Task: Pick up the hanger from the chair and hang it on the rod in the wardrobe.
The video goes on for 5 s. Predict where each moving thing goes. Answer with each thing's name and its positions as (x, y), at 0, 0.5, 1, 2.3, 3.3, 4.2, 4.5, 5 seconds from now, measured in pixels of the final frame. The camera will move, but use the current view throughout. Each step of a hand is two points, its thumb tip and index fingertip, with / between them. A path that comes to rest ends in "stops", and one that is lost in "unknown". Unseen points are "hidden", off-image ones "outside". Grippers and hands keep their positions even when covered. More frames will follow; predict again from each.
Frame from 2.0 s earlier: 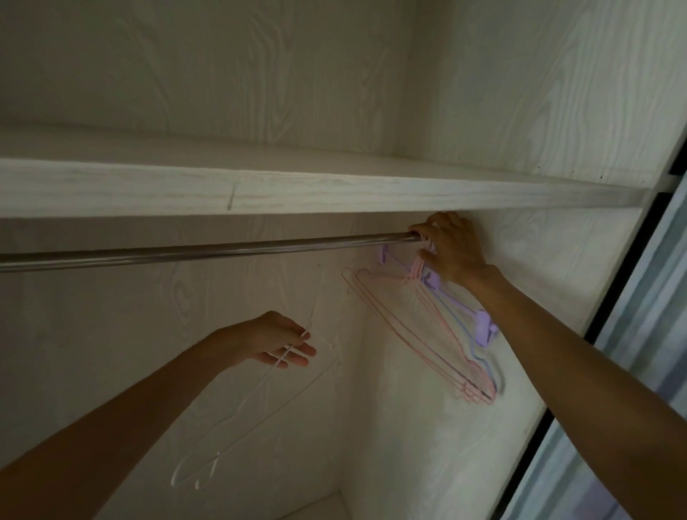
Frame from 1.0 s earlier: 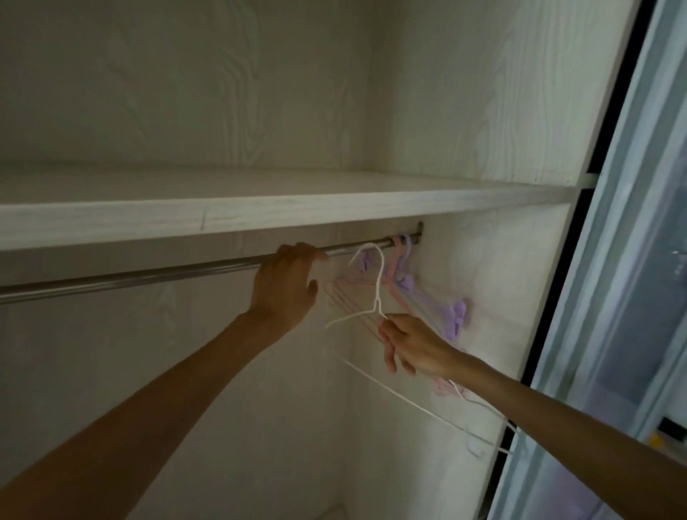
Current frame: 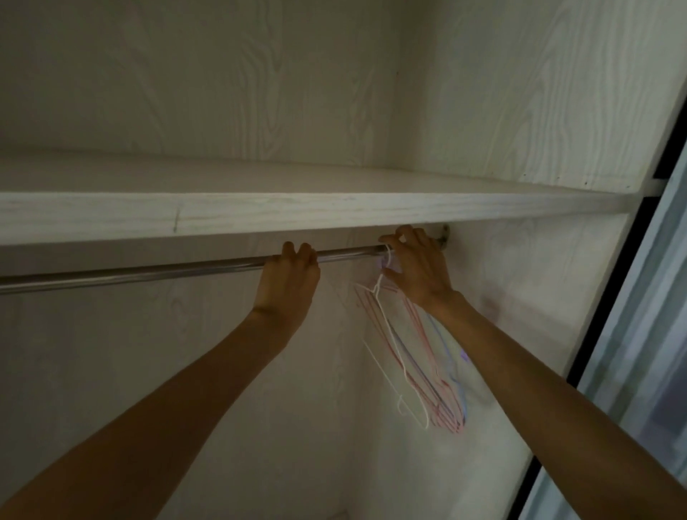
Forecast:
white wire hanger: (389, 338) (422, 337) (412, 329) stops
left hand: (295, 269)/(305, 248) (302, 283)/(310, 243) (398, 461)/(396, 426) outside outside outside outside outside
right hand: (386, 271)/(385, 242) (414, 274)/(414, 240) (546, 499)/(529, 467) outside outside outside outside unknown

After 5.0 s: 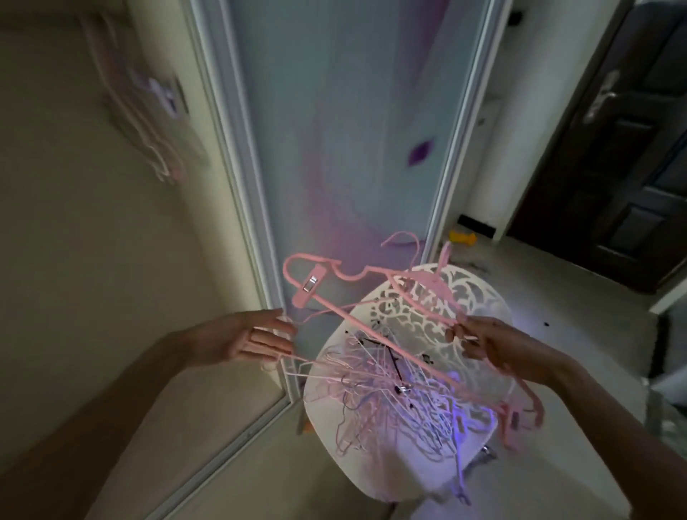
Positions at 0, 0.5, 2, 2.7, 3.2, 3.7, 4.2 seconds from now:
pink plastic hanger with clips: (413, 322) (282, 300) outside outside (15, 224) (97, 198) (39, 89)
thin pink wire hanger: (349, 338) (150, 372) outside outside outside outside outside
left hand: (290, 322)/(296, 339) (80, 363)/(101, 378) outside outside outside outside outside
right hand: (456, 313)/(444, 339) (293, 283)/(300, 301) outside/(8, 249) outside outside (65, 150)/(84, 156) (1, 34)/(25, 32)

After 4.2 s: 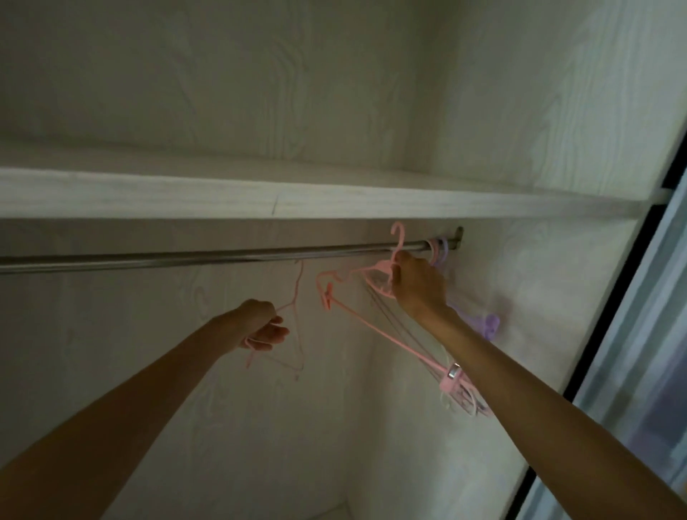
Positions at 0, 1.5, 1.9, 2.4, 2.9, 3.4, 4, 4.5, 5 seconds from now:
pink plastic hanger with clips: (395, 311) (415, 316) stops
thin pink wire hanger: (279, 335) (277, 356) (282, 451) (386, 336) (384, 341) (361, 321) (399, 318) (407, 323) (407, 323)
left hand: (268, 315)/(279, 325) (237, 339)/(243, 348) (165, 424)/(186, 420) (290, 260)/(299, 236) (283, 265)/(297, 247) (276, 287)/(287, 265) (293, 281)/(293, 257) (342, 316)/(333, 266) outside
right hand: (390, 266)/(398, 260) (359, 300)/(367, 306) (298, 381)/(289, 402) (390, 270)/(389, 280) (370, 280)/(378, 287) (382, 260)/(376, 238) (414, 261)/(409, 240) (449, 313)/(440, 297) outside

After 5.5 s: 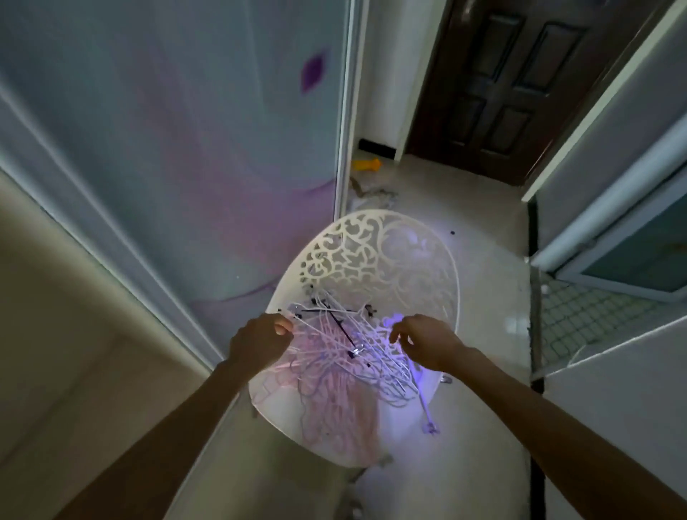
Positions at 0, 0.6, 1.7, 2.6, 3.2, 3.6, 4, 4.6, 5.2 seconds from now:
white wire hanger: hidden (354, 335) (359, 336) (315, 341) (308, 364) (319, 355) (302, 356) (202, 388) outside
purple plastic clip hanger: (415, 375) (415, 375) (415, 375) (415, 375) (410, 361) (427, 357) (402, 347) (335, 328) outside
left hand: (290, 332)/(294, 330) (300, 372)/(298, 381) (298, 360)/(296, 371) (318, 318)/(325, 307) (317, 329)/(325, 323) (326, 324)/(331, 319) (318, 319)/(326, 316) (247, 299)/(261, 328) outside
right hand: (401, 333)/(388, 334) (363, 370)/(370, 345) (384, 340)/(380, 335) (382, 303)/(383, 295) (423, 370)/(425, 363) (435, 352)/(440, 357) (415, 340)/(412, 342) (346, 309)/(332, 306) (27, 416)/(44, 455)

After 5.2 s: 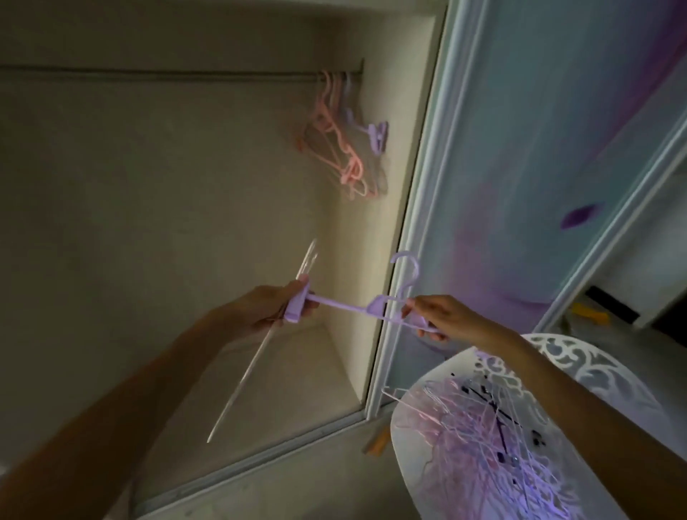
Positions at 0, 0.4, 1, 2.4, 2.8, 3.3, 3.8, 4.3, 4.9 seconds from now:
white wire hanger: (263, 345) (156, 283) (180, 196) (239, 173) (246, 171) (254, 168) (285, 137) (278, 142) (309, 148)
purple plastic clip hanger: (381, 311) (300, 233) (291, 118) (302, 110) (302, 105) (281, 92) stops
left hand: (306, 276)/(318, 303) (184, 231)/(190, 241) (202, 160)/(210, 165) (240, 147)/(246, 154) (243, 145)/(249, 150) (252, 143)/(257, 148) (220, 103)/(219, 59) (222, 111)/(220, 59) (224, 106)/(218, 58)
right hand: (409, 302)/(402, 320) (328, 224)/(329, 245) (293, 109)/(302, 103) (312, 83)/(308, 66) (310, 80)/(309, 61) (261, 163)/(262, 174) (294, 121)/(294, 131) (273, 80)/(279, 56) (307, 97)/(302, 70)

